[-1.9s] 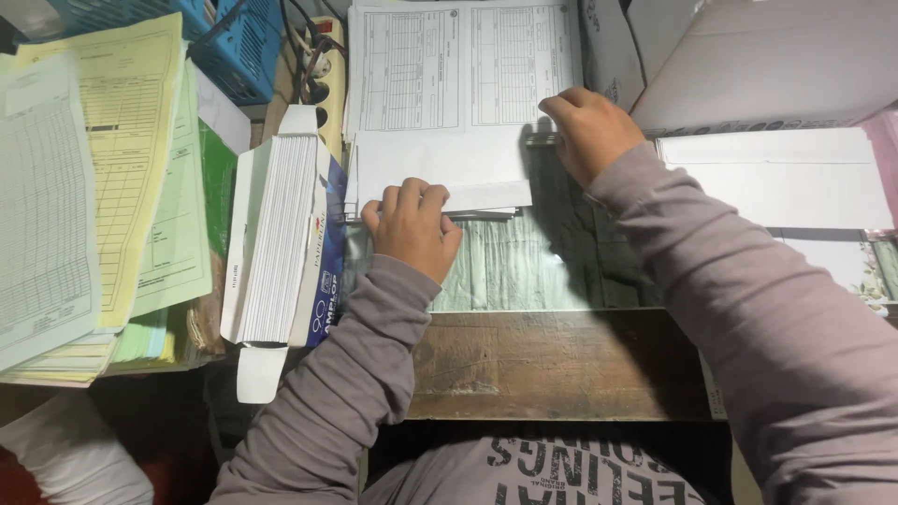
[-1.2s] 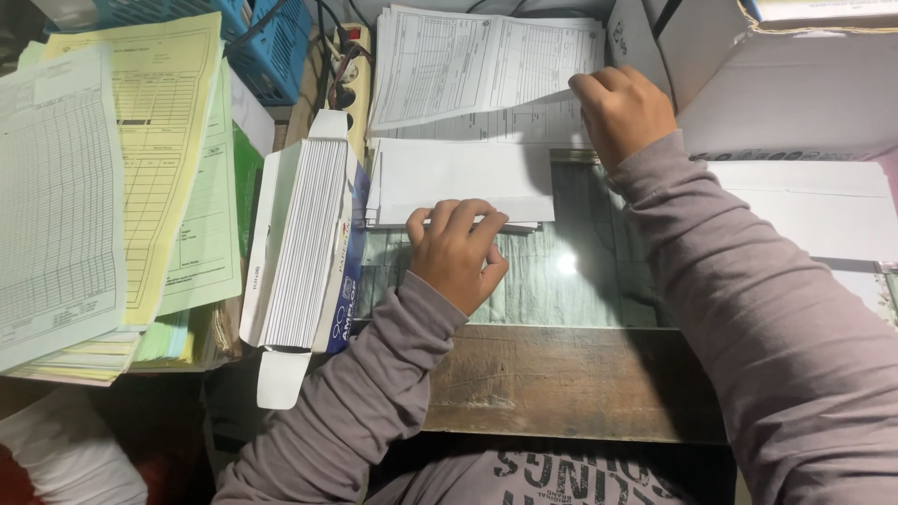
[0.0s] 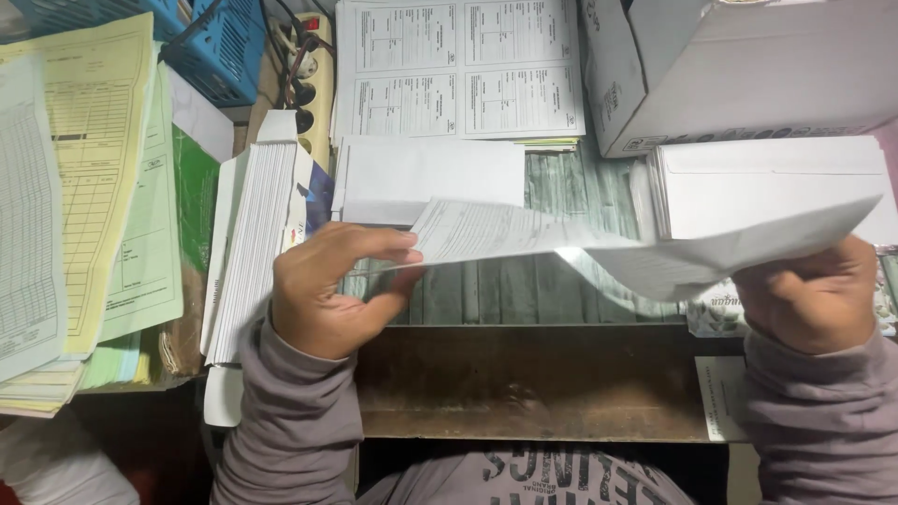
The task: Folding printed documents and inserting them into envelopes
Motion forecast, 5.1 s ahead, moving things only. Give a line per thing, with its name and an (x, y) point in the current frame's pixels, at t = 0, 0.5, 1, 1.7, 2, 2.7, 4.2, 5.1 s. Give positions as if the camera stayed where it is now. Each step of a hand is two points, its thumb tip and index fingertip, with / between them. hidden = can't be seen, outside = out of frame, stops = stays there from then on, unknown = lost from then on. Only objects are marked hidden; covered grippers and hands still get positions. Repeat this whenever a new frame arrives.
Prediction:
printed form sheet: (617, 252) (552, 297) (566, 370) (563, 355) (551, 331) (519, 322) (517, 329) (517, 332)
plain white envelope: (435, 177) (435, 177) (436, 195) (425, 180) stops
left hand: (418, 269)/(407, 241) (405, 234)/(361, 159) (444, 260)/(433, 258) (473, 233)/(469, 205) (527, 369)/(541, 303) (524, 334)/(528, 273) (538, 399)/(533, 259) (546, 395)/(532, 258)
right hand: (769, 278)/(781, 227) (697, 272)/(693, 219) (656, 327)/(647, 234) (650, 307)/(650, 225) (638, 284)/(662, 253) (589, 338)/(576, 272) (576, 406)/(568, 300) (563, 350)/(572, 261)

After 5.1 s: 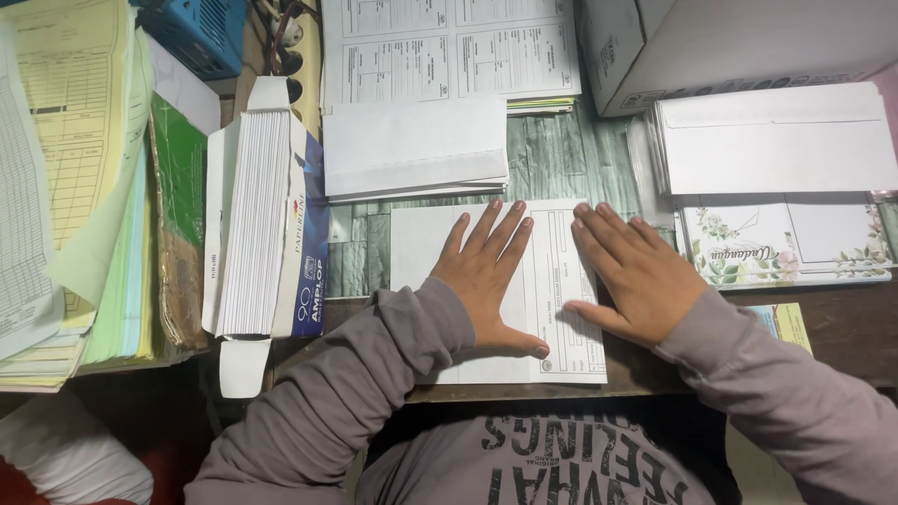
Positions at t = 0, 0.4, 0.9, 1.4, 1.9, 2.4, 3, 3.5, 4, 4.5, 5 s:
printed form sheet: (519, 295) (515, 293) (519, 292) (533, 286) (563, 196) (551, 255) (537, 274) (531, 283) stops
left hand: (549, 356)/(531, 219) (550, 357)/(529, 219) (553, 350)/(528, 217) (559, 321)/(524, 179) (308, 307)/(375, 193) (526, 317)/(546, 236) (537, 329)/(552, 262) (499, 247)/(508, 181) (528, 292)/(533, 225) (537, 374)/(540, 222) (534, 377)/(545, 220)
right hand: (565, 310)/(572, 221) (631, 504)/(586, 399) (568, 297)/(583, 227) (593, 286)/(593, 217) (661, 216)/(680, 218) (614, 284)/(620, 275) (605, 286)/(589, 288) (577, 297)/(529, 277) (566, 291)/(551, 268) (567, 328)/(552, 207) (563, 249)/(572, 174)

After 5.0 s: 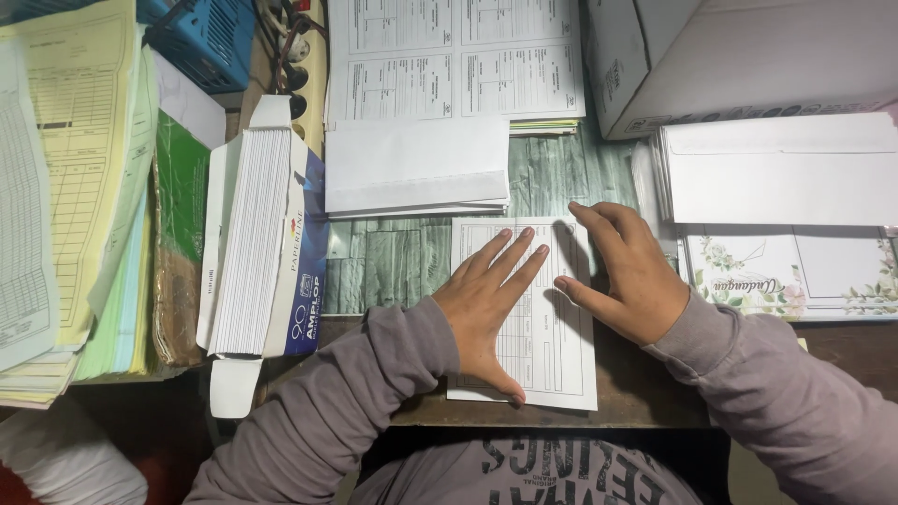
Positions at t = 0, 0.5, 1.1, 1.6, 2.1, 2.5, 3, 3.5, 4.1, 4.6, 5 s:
printed form sheet: (525, 311) (528, 306) (548, 288) (512, 309) (538, 313) (542, 315) (545, 311) (547, 315) (548, 312) (549, 312) (549, 320)
white envelope with patterned flap strip: (783, 171) (783, 171) (783, 171) (783, 171) (783, 171) (783, 171) (783, 171) (783, 171) (788, 167) (790, 165) (642, 256)
left hand: (526, 408)/(542, 248) (529, 402)/(556, 249) (425, 235)/(437, 218) (477, 270)/(453, 243) (492, 284)/(516, 267) (512, 311)/(518, 271) (523, 396)/(538, 248) (547, 376)/(538, 243) (539, 386)/(547, 255) (540, 377)/(546, 256) (559, 358)/(559, 276)
right hand: (559, 277)/(571, 201) (571, 280)/(586, 204) (628, 301)/(607, 308) (574, 315)/(549, 280) (561, 321)/(545, 278) (576, 296)/(569, 273) (580, 270)/(564, 221) (556, 352)/(543, 254) (735, 243)/(748, 201) (777, 188)/(780, 180) (596, 302)/(618, 293)

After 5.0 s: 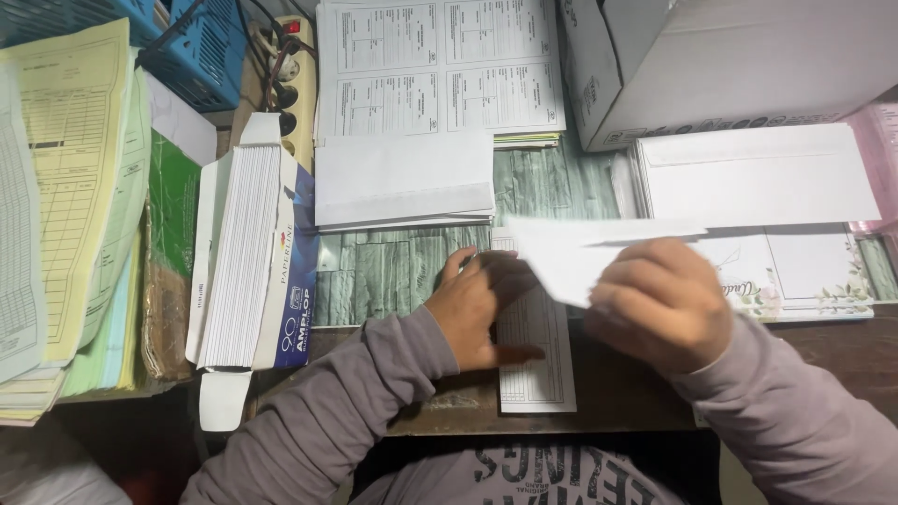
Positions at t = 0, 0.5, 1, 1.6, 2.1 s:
printed form sheet: (535, 325) (538, 349) stops
white envelope with patterned flap strip: (617, 260) (559, 278) (535, 274) (528, 253) (514, 261)
left hand: (545, 362)/(544, 283) (522, 308)/(527, 280) (525, 284)/(513, 256) (469, 239)/(456, 196) (547, 325)/(431, 188)
right hand: (578, 306)/(599, 297) (555, 272)/(559, 212) (561, 273)/(554, 209) (569, 280)/(561, 262) (529, 284)/(534, 265)

